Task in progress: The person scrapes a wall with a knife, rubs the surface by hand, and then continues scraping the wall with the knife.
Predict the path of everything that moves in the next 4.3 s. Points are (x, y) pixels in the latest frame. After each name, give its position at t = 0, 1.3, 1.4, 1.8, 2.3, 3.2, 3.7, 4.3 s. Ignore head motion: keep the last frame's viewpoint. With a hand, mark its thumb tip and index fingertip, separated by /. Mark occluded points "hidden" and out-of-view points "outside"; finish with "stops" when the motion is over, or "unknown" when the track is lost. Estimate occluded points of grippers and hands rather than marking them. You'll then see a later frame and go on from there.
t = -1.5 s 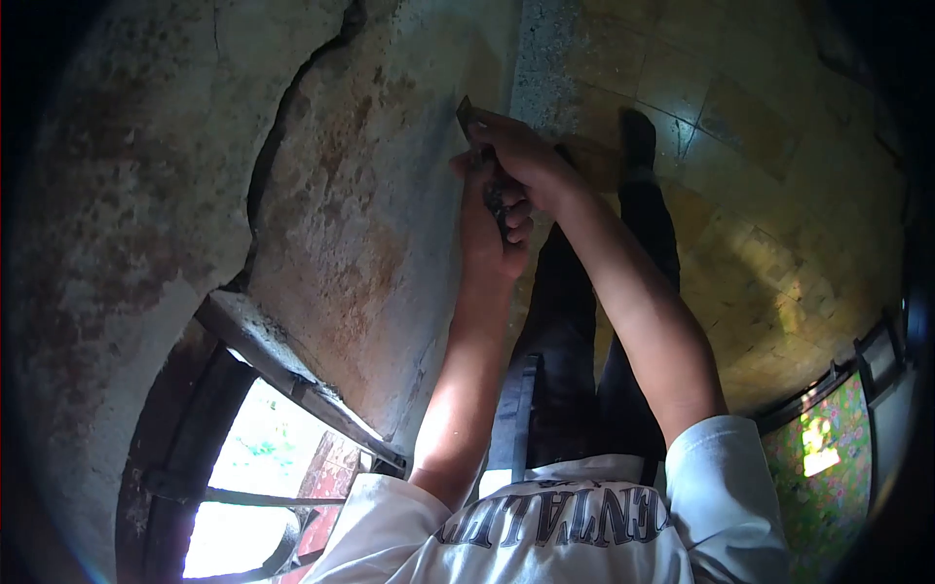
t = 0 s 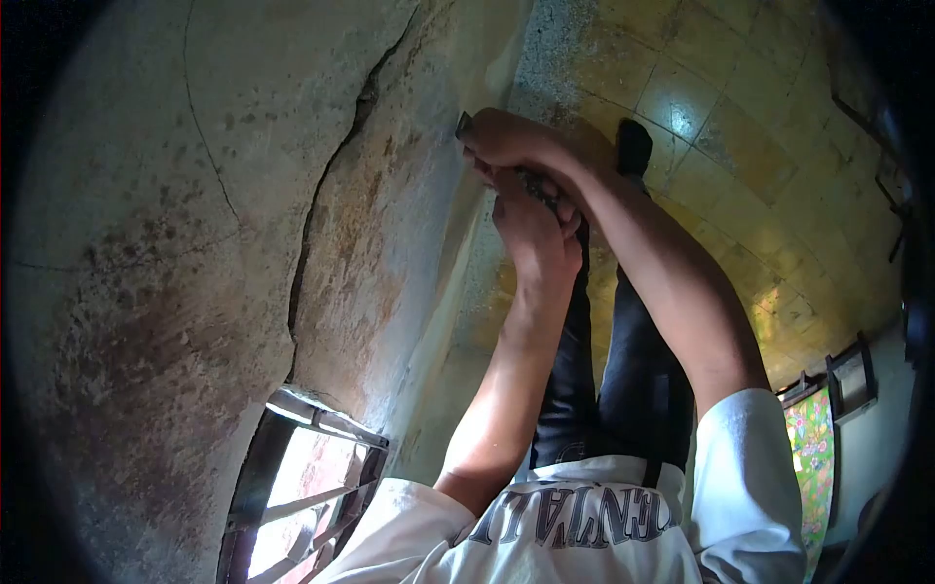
scraper knife with patterned handle: (508, 165) (509, 173) (518, 169) (490, 225) (494, 228) (503, 218) (494, 230) (497, 237)
left hand: (490, 167)/(537, 183) (500, 174)/(534, 189) (493, 159)/(525, 172) (473, 208)/(504, 230) (481, 207)/(508, 229) (488, 195)/(516, 220) (484, 224)/(504, 245) (482, 214)/(504, 236)
right hand: (457, 146)/(475, 158) (476, 174)/(478, 168) (475, 153)/(481, 150) (464, 191)/(465, 183) (472, 190)/(473, 184) (473, 178)/(475, 175) (466, 206)/(464, 199) (465, 193)/(468, 188)

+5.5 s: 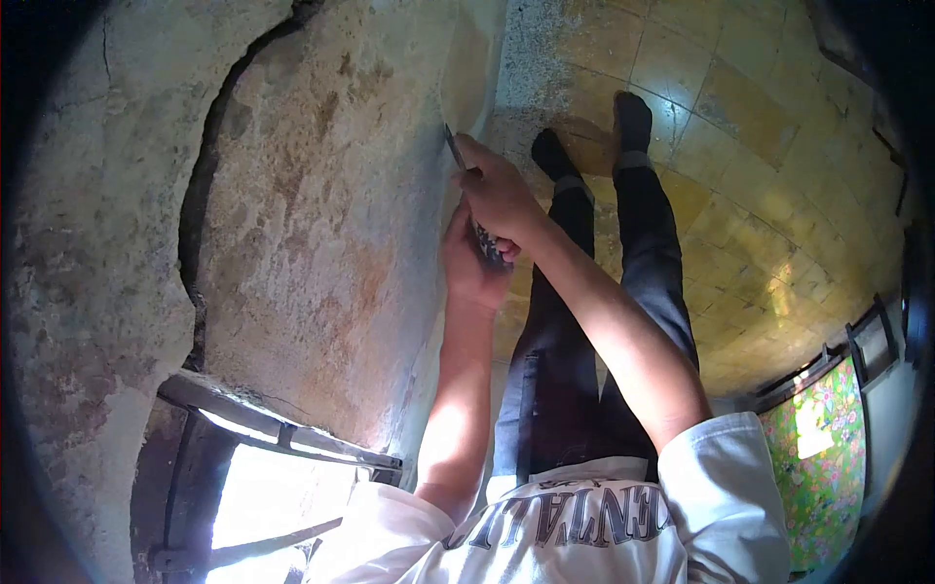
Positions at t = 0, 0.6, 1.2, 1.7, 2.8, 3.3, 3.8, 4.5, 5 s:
scraper knife with patterned handle: (473, 209) (481, 203) (485, 205) (472, 224) (525, 268) (555, 441) (542, 556) (479, 523) (512, 537)
small gray strip: hidden hidden hidden hidden hidden (558, 450) (555, 547) (536, 519) (502, 491)
left hand: (464, 193)/(489, 209) (461, 174)/(496, 193) (470, 182)/(506, 197) (461, 218)/(483, 226) (527, 272)/(544, 273) (578, 456)/(582, 434) (566, 559)/(580, 549) (530, 540)/(561, 520) (490, 505)/(507, 502)
right hand: (465, 167)/(463, 127) (462, 156)/(452, 121) (465, 166)/(456, 142) (456, 189)/(447, 184) (506, 235)/(493, 228) (537, 454)/(526, 423) (543, 563)/(541, 539) (508, 528)/(520, 531) (519, 570)/(529, 536)

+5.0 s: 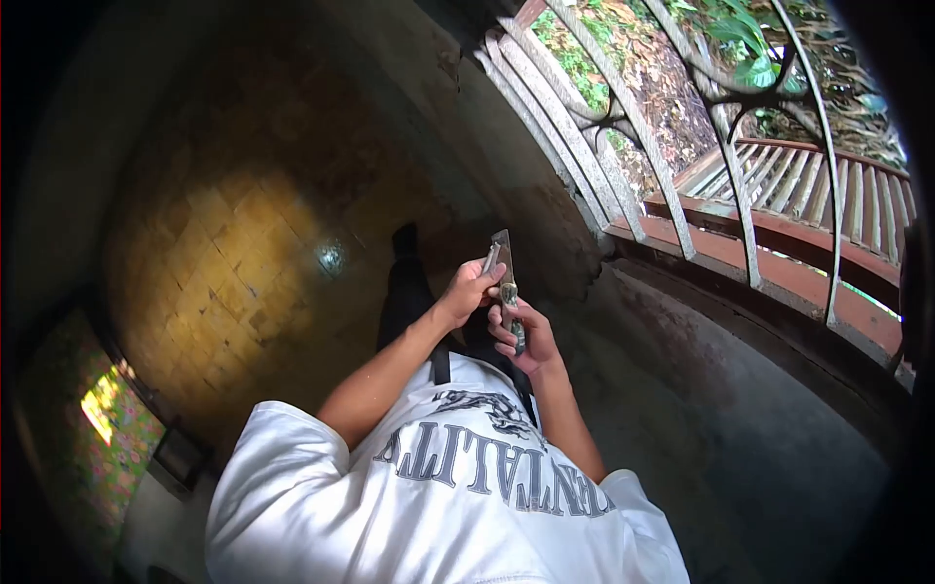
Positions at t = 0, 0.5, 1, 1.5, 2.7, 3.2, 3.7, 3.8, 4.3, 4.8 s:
scraper knife with patterned handle: (508, 291) (536, 284) (513, 231) (513, 218) (501, 213) (505, 216) (503, 216) (508, 220) (507, 211) (507, 208)
small gray strip: (489, 260) (526, 274) (507, 215) (506, 200) (498, 196) (503, 200) (501, 199) (504, 202) (501, 195) (502, 194)
left hand: (503, 266)/(505, 278) (543, 281)/(525, 257) (510, 223)/(506, 210) (509, 206)/(507, 193) stops
right hand: (509, 303)/(496, 292) (535, 308)/(534, 280) (508, 235)/(510, 220) (505, 217)/(504, 208) (494, 213)/(494, 206) (495, 216)/(499, 206) (495, 214)/(494, 207) (498, 220)/(498, 211) (502, 211)/(499, 205) (501, 209)/(498, 201)

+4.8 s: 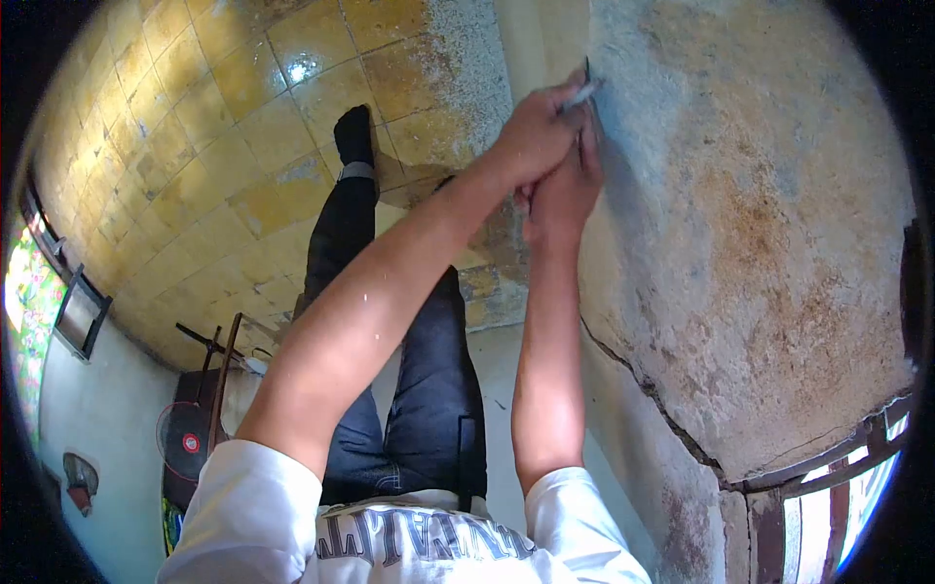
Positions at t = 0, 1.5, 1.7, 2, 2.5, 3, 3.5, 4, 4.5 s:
scraper knife with patterned handle: (577, 131) (546, 114) (552, 114) (558, 112) (562, 125) (553, 116) (545, 101) (550, 105) (557, 75)
small gray strip: (580, 95) (564, 74) (570, 73) (575, 67) (583, 76) (573, 70) (566, 59) (583, 55) (573, 27)
left hand: (582, 118)/(589, 89) (563, 92)/(576, 80) (571, 88)/(580, 73) (581, 80)/(582, 84) (589, 82)/(592, 91) (576, 89)/(580, 80) (571, 75)/(578, 61) (590, 73)/(585, 90) (581, 41)/(580, 53)
right hand: (565, 129)/(564, 105) (543, 92)/(543, 76) (548, 91)/(551, 74) (559, 79)/(564, 70) (564, 95)/(558, 85) (556, 87)/(557, 72) (551, 80)/(555, 69) (577, 80)/(558, 66) (553, 46)/(563, 36)

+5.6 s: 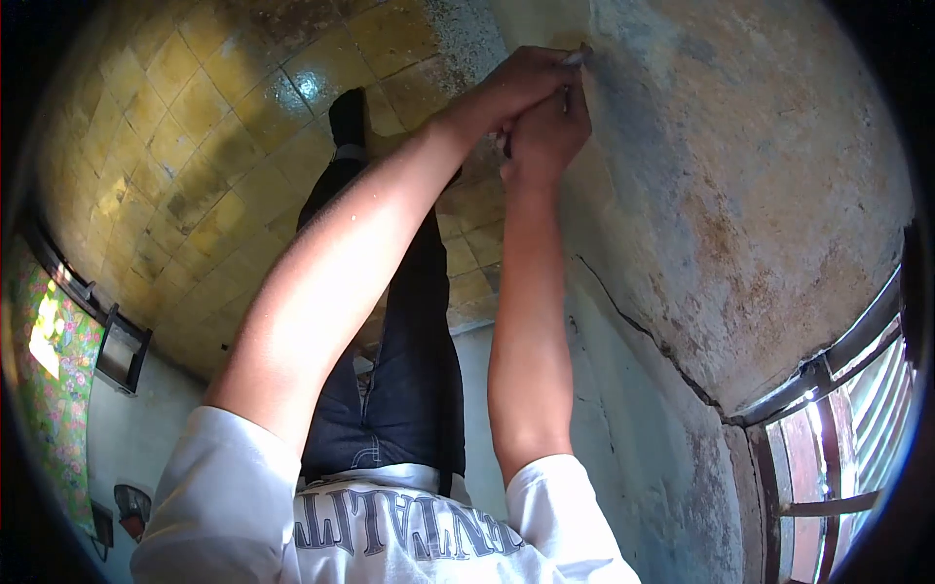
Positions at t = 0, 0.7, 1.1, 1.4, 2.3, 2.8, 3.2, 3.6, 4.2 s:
scraper knife with patterned handle: (562, 102) (566, 123) (568, 125) (570, 136) (560, 145) (579, 139) (560, 118) (555, 120) (559, 110)
small gray strip: (573, 58) (579, 79) (579, 82) (584, 93) (575, 102) (582, 98) (566, 81) (570, 72) (571, 69)
left hand: (580, 81)/(580, 79) (585, 96)/(587, 82) (587, 101)/(588, 90) (591, 110)/(590, 99) (585, 118)/(581, 117) (598, 116)/(598, 120) (579, 103)/(582, 93) (581, 88)/(577, 85) (586, 83)/(561, 103)
right hand: (561, 85)/(561, 71) (570, 103)/(567, 88) (569, 105)/(568, 93) (570, 111)/(573, 100) (557, 124)/(566, 111) (571, 132)/(582, 108) (561, 106)/(573, 80) (563, 113)/(547, 100) (574, 109)/(546, 111)

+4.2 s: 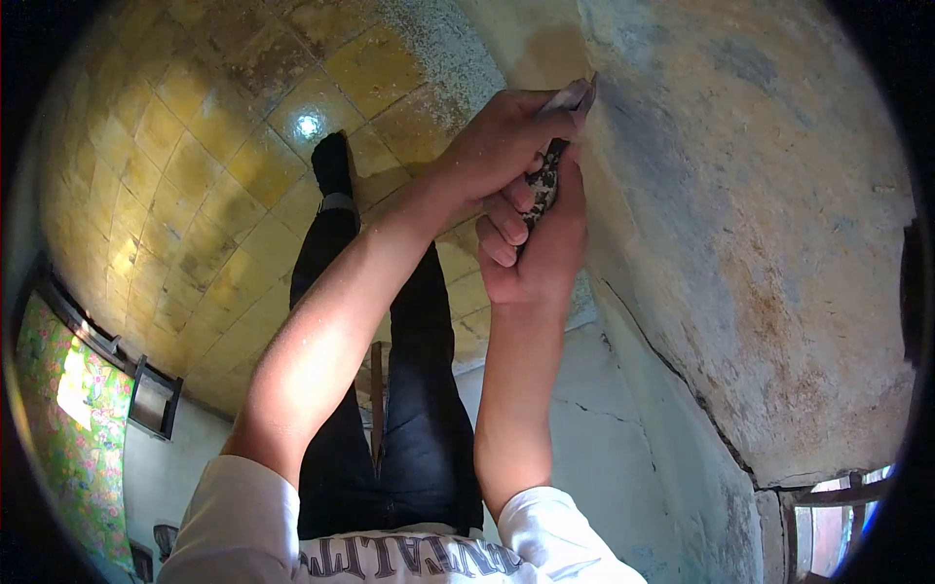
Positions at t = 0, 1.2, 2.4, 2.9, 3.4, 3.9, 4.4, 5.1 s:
scraper knife with patterned handle: (557, 158) (551, 142) (547, 122) (492, 94) (533, 85) (512, 31) (566, 104) (556, 68)
small gray strip: (565, 98) (566, 81) (551, 42) (505, 11) outside outside outside (562, 2)
left hand: (587, 115)/(559, 144) (591, 100)/(564, 129) (581, 64)/(557, 92) (561, 39)/(551, 57) (553, 31)/(547, 57) outside/(522, 19) (560, 46)/(557, 51) (574, 57)/(568, 24)
right hand: (576, 154)/(539, 165) (588, 132)/(533, 152) (584, 92)/(523, 119) (536, 66)/(482, 90) (558, 48)/(496, 77) outside/(505, 18) (581, 74)/(543, 111) (555, 60)/(497, 90)

